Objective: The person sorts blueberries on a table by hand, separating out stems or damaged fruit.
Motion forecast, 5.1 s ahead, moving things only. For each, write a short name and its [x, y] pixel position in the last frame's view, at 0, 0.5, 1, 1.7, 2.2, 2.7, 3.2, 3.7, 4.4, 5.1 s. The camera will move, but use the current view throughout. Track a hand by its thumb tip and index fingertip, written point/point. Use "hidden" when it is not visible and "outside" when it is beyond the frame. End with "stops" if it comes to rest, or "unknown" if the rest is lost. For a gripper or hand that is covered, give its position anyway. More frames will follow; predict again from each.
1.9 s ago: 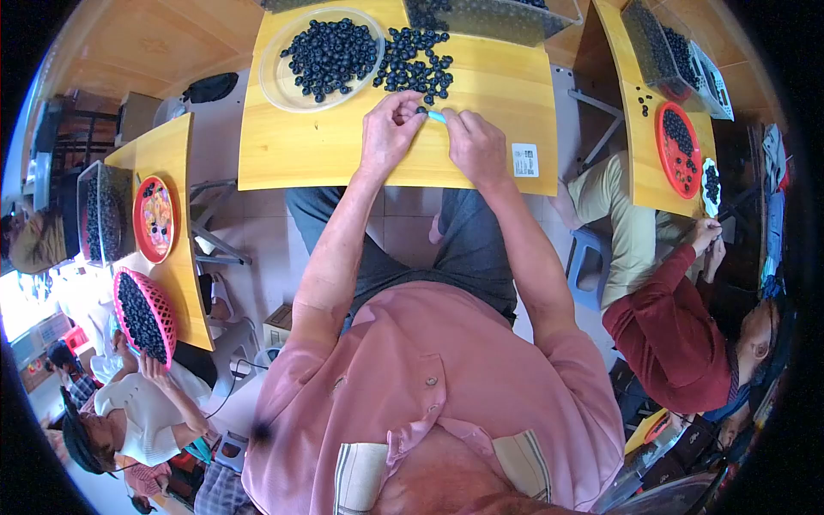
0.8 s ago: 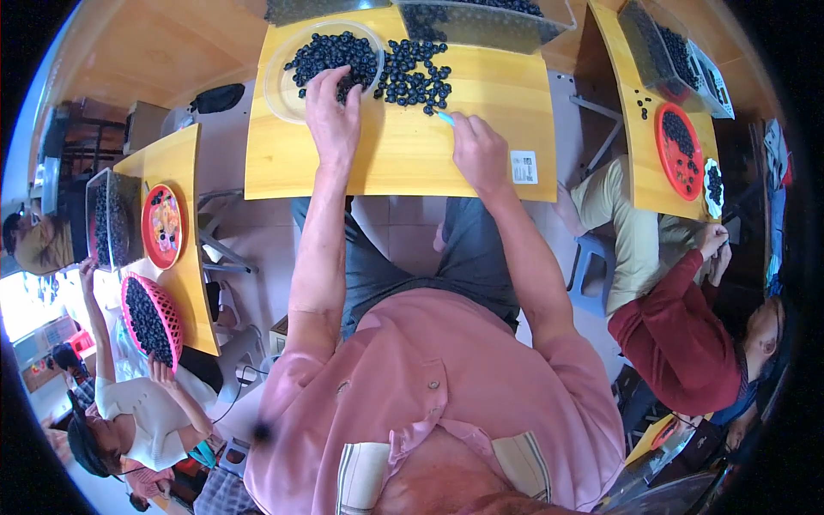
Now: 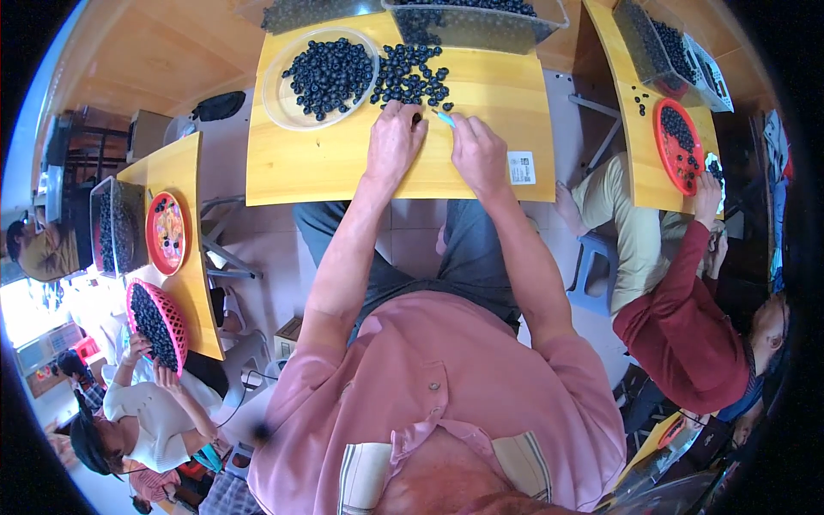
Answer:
small teal pick tool: [445, 118] [444, 120] [441, 124] [434, 127] [439, 123] [455, 118] [479, 113] [458, 110] [429, 123] [432, 122]
dark blueberry: [448, 106] [448, 106] [448, 106] [448, 106] [448, 106] [448, 106] [446, 107] [411, 119] stops
left hand: [422, 122]/[419, 110] [419, 123]/[417, 112] [415, 122]/[413, 111] [424, 128]/[417, 109] [423, 124]/[414, 109] [362, 88]/[359, 75] [449, 113]/[443, 103] [416, 123]/[414, 112] [419, 124]/[411, 106] [419, 123]/[407, 106]
right hand: [456, 127]/[455, 117] [455, 129]/[453, 118] [456, 132]/[451, 120] [453, 138]/[445, 126] [457, 134]/[450, 121] [463, 129]/[460, 117] [480, 119]/[480, 107] [462, 118]/[460, 105] [450, 131]/[440, 118] [452, 131]/[442, 116]

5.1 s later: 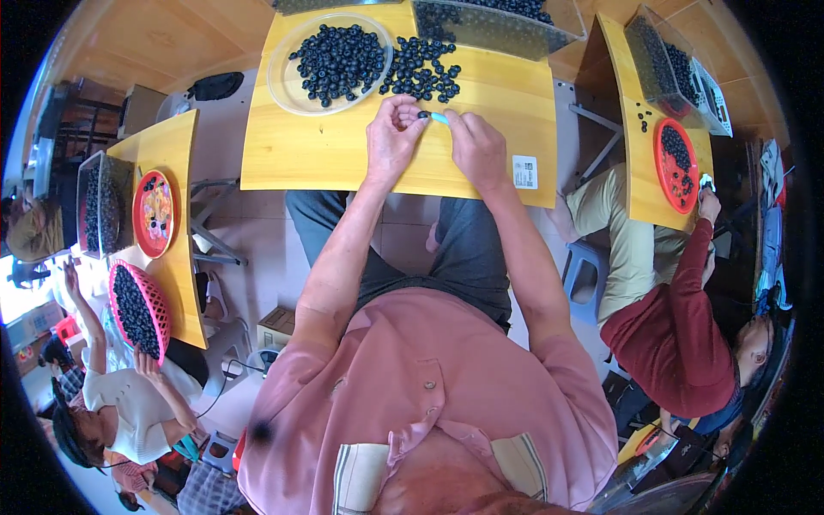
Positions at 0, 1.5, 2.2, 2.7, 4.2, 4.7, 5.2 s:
dark blueberry: hidden [393, 109] [423, 114] [424, 114] hidden hidden hidden
dark blueberry: hidden hidden hidden hidden [407, 97] [418, 109] [423, 112]
left hand: [426, 117]/[415, 100] [401, 111]/[394, 103] [426, 117]/[418, 103] [428, 119]/[420, 104] [415, 101]/[402, 96] [425, 113]/[416, 102] [427, 117]/[421, 98]

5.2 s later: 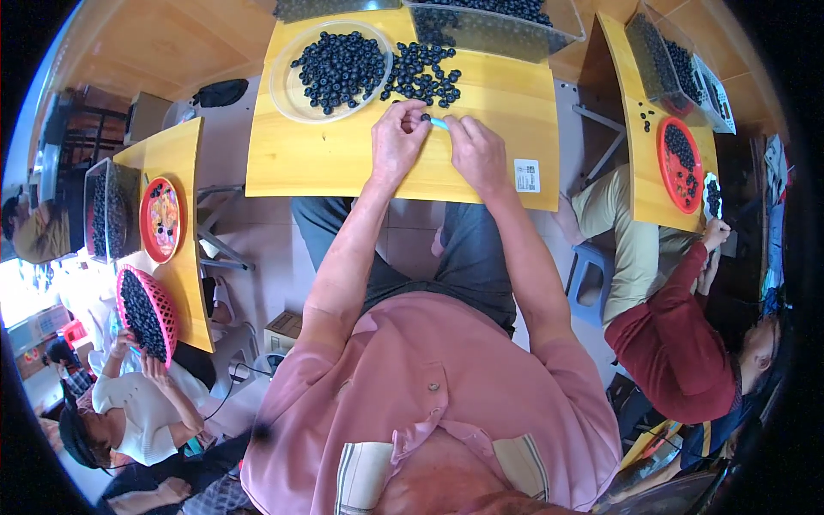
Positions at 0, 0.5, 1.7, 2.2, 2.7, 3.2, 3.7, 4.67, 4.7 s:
dark blueberry: hidden hidden [402, 113] [408, 114] [412, 115] [418, 116] [423, 119] stops
left hand: [428, 122]/[422, 103] [430, 123]/[420, 102] [405, 118]/[402, 109] [412, 116]/[416, 106] [419, 118]/[416, 110] [424, 120]/[415, 103] [427, 124]/[419, 103] stops

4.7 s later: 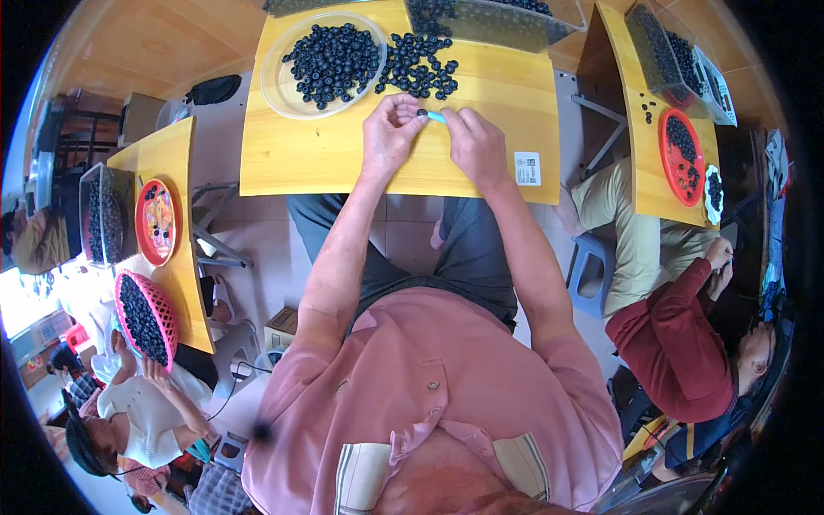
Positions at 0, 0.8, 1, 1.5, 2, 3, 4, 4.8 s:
dark blueberry: hidden [415, 94] [412, 93] [411, 105] [418, 111] [415, 106] hidden hidden
left hand: [426, 116]/[415, 100] [355, 71]/[353, 54] [408, 100]/[411, 88] [415, 110]/[409, 99] [425, 115]/[416, 103] [418, 112]/[412, 102] [412, 99]/[413, 92] [424, 111]/[418, 96]

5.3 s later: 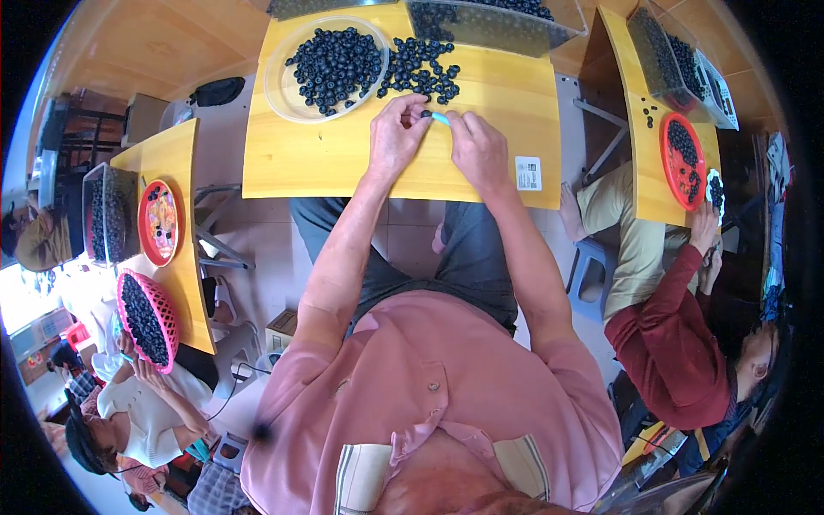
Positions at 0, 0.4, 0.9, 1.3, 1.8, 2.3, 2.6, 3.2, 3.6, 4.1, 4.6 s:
left hand: [429, 118]/[423, 98] [429, 118]/[422, 98] [429, 116]/[418, 97] [377, 95]/[372, 82] [423, 105]/[422, 96] [432, 111]/[428, 100] [429, 116]/[423, 104] [431, 118]/[426, 110] [430, 117]/[424, 99] [431, 118]/[424, 99] [426, 117]/[418, 104]

